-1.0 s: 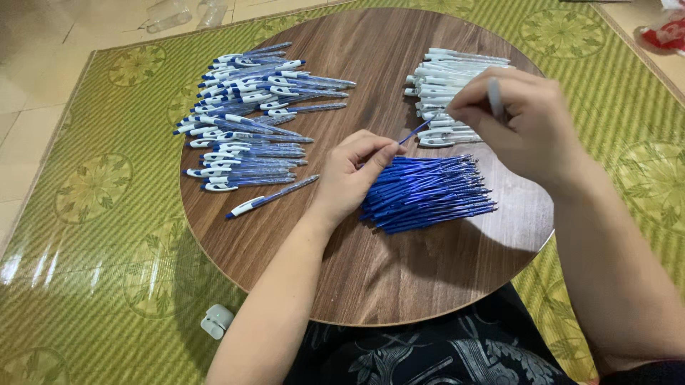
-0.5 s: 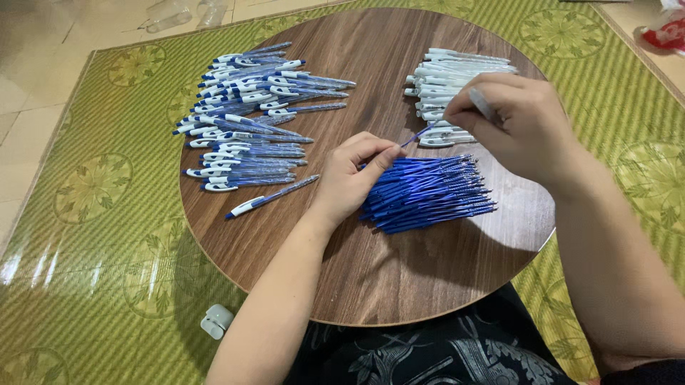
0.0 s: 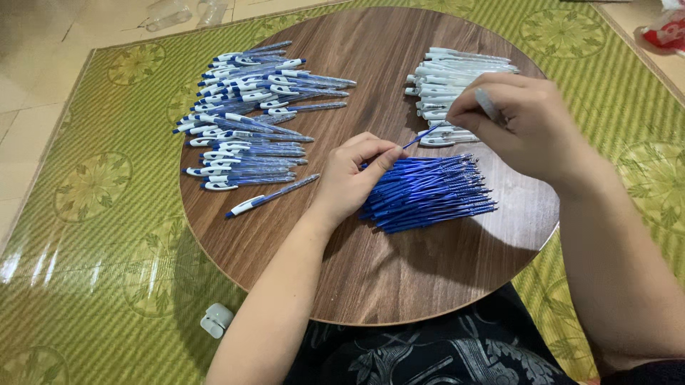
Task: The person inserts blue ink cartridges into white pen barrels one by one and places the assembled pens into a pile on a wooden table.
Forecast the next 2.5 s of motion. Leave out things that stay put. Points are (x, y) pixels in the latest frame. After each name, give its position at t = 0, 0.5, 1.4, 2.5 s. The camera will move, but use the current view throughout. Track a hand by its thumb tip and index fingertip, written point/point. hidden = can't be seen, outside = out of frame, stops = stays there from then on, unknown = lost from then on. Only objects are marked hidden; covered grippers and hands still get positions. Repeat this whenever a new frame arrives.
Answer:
blue ink cartridge: (417, 137) (423, 153) hidden hidden
white translucent pen barrel: (487, 105) (466, 128) hidden hidden
blue pen with white clip: (273, 196) (273, 196) (273, 196) (289, 175)
left hand: (398, 153)/(404, 155) (404, 162)/(409, 161) (424, 172)/(417, 169) (273, 188)/(262, 195)
right hand: (452, 117)/(451, 119) (436, 154)/(446, 147) (465, 104)/(470, 97) (479, 109)/(479, 102)

